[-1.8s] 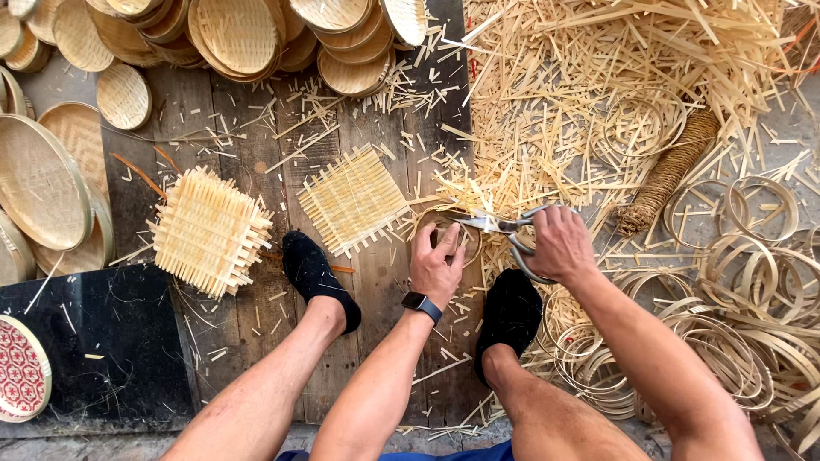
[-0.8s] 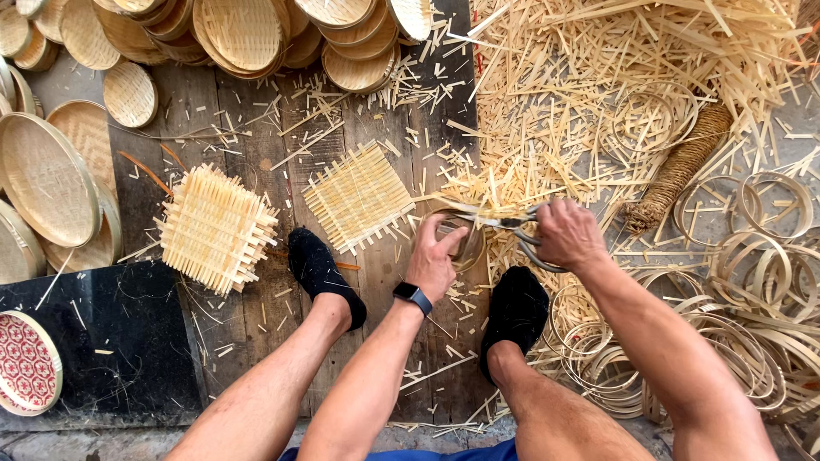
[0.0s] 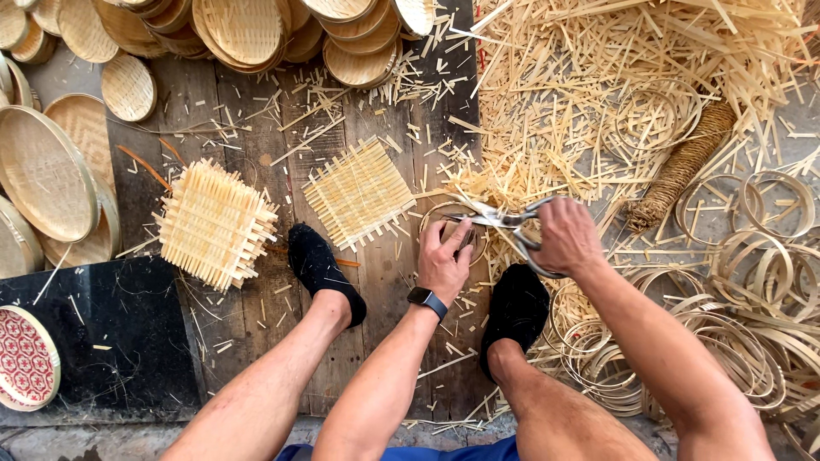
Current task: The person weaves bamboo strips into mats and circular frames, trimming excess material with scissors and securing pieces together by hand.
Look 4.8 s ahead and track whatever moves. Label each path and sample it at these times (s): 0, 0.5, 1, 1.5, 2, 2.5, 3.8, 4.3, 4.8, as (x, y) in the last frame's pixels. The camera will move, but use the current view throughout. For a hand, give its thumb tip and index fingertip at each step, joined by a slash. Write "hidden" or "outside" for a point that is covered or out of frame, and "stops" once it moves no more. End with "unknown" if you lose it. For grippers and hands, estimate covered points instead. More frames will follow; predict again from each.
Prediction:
metal scissors: (507, 220) (505, 220) (528, 224) (527, 224) (514, 225) (561, 192) (572, 187) stops
round wooden mold with block handle: (452, 233) (457, 239) (456, 237) (456, 239) (459, 245) (464, 250) (465, 254) (471, 258) (472, 251)
small round woven bamboo tray: (452, 233) (456, 238) (453, 237) (453, 239) (457, 244) (464, 250) stops
left hand: (470, 250)/(471, 219) (463, 255)/(463, 224) (468, 255)/(470, 227) (451, 256)/(474, 241) (448, 263)/(469, 259) (446, 225)/(429, 207) (442, 260)/(446, 259) (451, 238)/(457, 230) (445, 221)/(449, 242)
right hand: (526, 236)/(550, 214) (540, 237)/(550, 219) (547, 237)/(568, 226) (560, 233)/(570, 226) (548, 232)/(561, 225) (561, 229)/(571, 200) (493, 249)/(502, 254) (473, 263)/(487, 262) (485, 256)/(491, 260)

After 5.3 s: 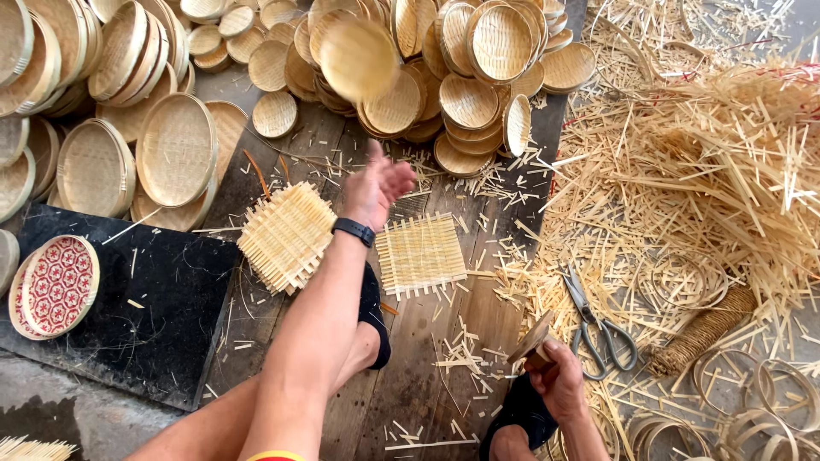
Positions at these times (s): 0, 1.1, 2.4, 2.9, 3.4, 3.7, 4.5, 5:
round wooden mold with block handle: (533, 341) (483, 321) hidden hidden hidden hidden hidden hidden
woven bamboo mat: (420, 254) (419, 251) (489, 313) (498, 313) stops
thin bamboo ring: (729, 380) (729, 380) (729, 380) (755, 378) (746, 382) (770, 426) (567, 454) (570, 436)
left hand: (373, 150)/(394, 165) (398, 263)/(381, 260) (456, 309)/(451, 294) (438, 287)/(413, 268) (509, 287)/(500, 267) (633, 369)/(629, 348) (564, 296)/(542, 365) (527, 297)/(531, 357)
right hand: (552, 342)/(535, 348) (500, 334)/(492, 337) (511, 327)/(514, 326) (705, 374)/(726, 375) (740, 412)/(736, 405) (756, 447)/(752, 442) (576, 387)/(568, 368) (561, 369)/(549, 348)

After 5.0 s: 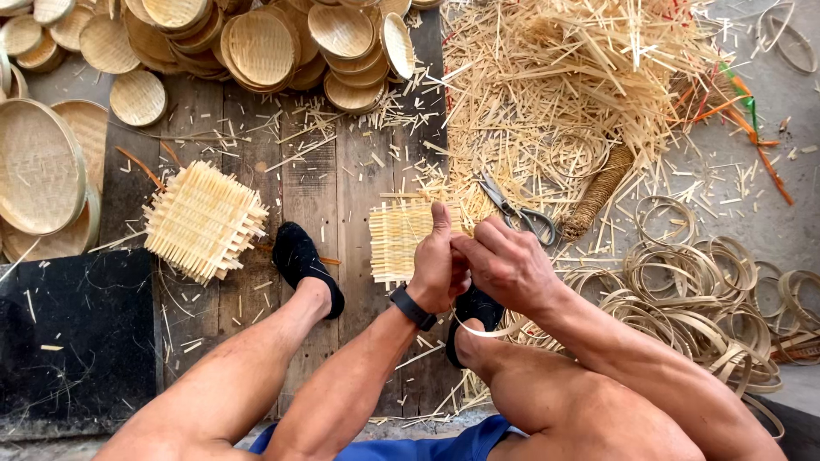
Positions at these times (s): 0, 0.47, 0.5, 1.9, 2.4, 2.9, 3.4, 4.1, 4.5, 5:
thin bamboo ring: (489, 295) (452, 237) (454, 239) (415, 249) stops
left hand: (430, 206)/(449, 257) (395, 186)/(413, 200) (398, 188)/(414, 202) (385, 244)/(383, 244) (388, 243)/(381, 244) (386, 249)/(381, 245) (389, 245)/(383, 246) (396, 234)/(392, 233) (425, 222)/(423, 220) (416, 223)/(415, 226)
right hand: (473, 253)/(458, 238) (498, 187)/(478, 207) (496, 186)/(476, 208) (441, 238)/(444, 232) (443, 237)/(445, 233) (440, 236)/(443, 234) (440, 239)/(444, 236) (437, 235)/(445, 250) (419, 277)/(419, 289) (434, 228)/(438, 232)

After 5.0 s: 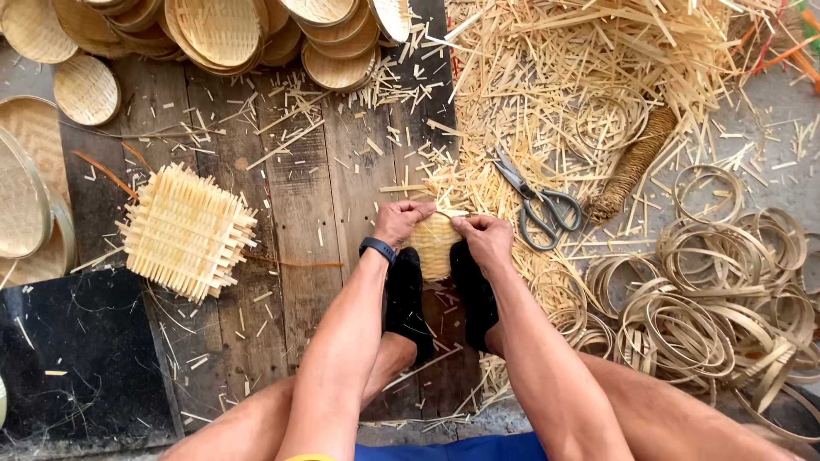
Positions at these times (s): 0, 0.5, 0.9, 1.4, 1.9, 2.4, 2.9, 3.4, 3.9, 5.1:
metal scissors: (528, 192) (528, 192) (522, 200) (529, 238) (485, 225) stops
round wooden mold with block handle: hidden (436, 232) (426, 247) (437, 230) (431, 233) (436, 236) (432, 238) stops
left hand: (433, 208)/(431, 210) (430, 219)/(428, 200) (414, 280)/(416, 272) (438, 245)/(440, 215) (445, 241)/(433, 219) (441, 248)/(432, 218) (441, 254)/(445, 222) (444, 257)/(435, 227) (455, 257)/(447, 230) (433, 257)/(433, 228)
right hand: (454, 218)/(459, 222) (587, 165)/(615, 169) (537, 244)/(556, 219) (517, 265)/(539, 261) (512, 236)/(520, 224) (514, 227)/(524, 222) (525, 231)/(533, 227) (517, 237)/(535, 226) (505, 240)/(525, 217) (516, 231)/(526, 224)

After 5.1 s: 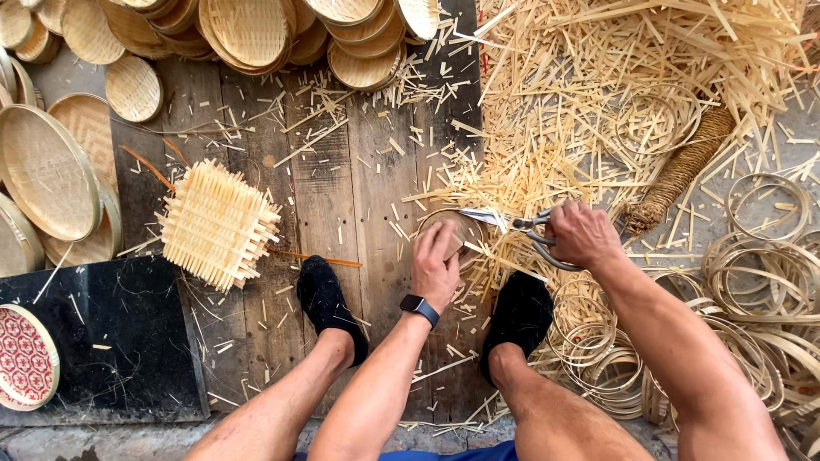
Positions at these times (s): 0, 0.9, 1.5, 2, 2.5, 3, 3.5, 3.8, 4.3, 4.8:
metal scissors: (521, 224) (501, 224) (520, 222) (549, 190) stops
round wooden mold with block handle: (450, 238) (449, 242) (450, 249) (457, 255) (455, 253) (451, 249) (456, 263) (449, 264) (483, 246) (437, 243)
woven bamboo mat: (450, 238) (449, 242) (450, 250) (455, 255) (454, 255) (451, 247) (456, 256) (437, 261) (195, 0) (215, 44)
thin bamboo ring: (450, 239) (449, 244) (450, 251) (455, 255) (454, 255) (451, 247) (456, 256) (437, 261) (195, 0) (215, 44)
left hand: (455, 254)/(455, 224) (441, 266)/(462, 232) (449, 266)/(452, 231) (441, 233)/(440, 227) (433, 228)/(435, 227) (429, 250)/(436, 252) (439, 233)/(446, 236) (426, 241)/(427, 239) (270, 130)/(278, 126) (421, 234)/(411, 223)
right hand: (550, 230)/(562, 222) (518, 237)/(542, 218) (547, 230)/(561, 228) (512, 241)/(524, 221) (483, 245)/(484, 248) (472, 257)/(477, 264) (452, 272)/(466, 262) (469, 266)/(473, 259) (498, 250)/(503, 241) (462, 233)/(461, 228)

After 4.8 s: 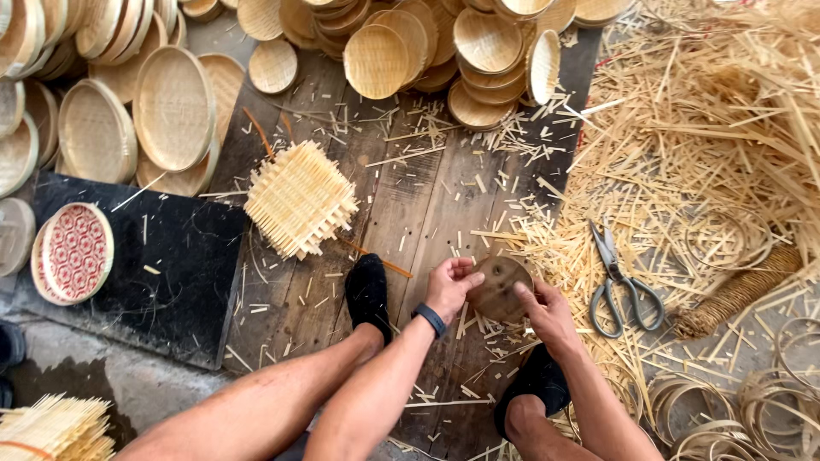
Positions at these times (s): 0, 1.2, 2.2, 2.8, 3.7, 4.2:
woven bamboo mat: hidden (272, 153) (426, 219) (464, 243) (489, 279) (495, 279)
woven bamboo mat: hidden hidden (421, 220) (456, 244) (324, 240) (324, 240)
left hand: (480, 276)/(474, 264) (264, 181)/(264, 169) (411, 242)/(417, 234) (452, 267)/(463, 262) (459, 265)/(454, 252) (457, 278)/(443, 264)
right hand: (522, 288)/(519, 285) (525, 304)/(518, 309) (484, 295)/(483, 283) (483, 274)/(474, 276) (539, 280)/(541, 264) (529, 294)/(533, 285)

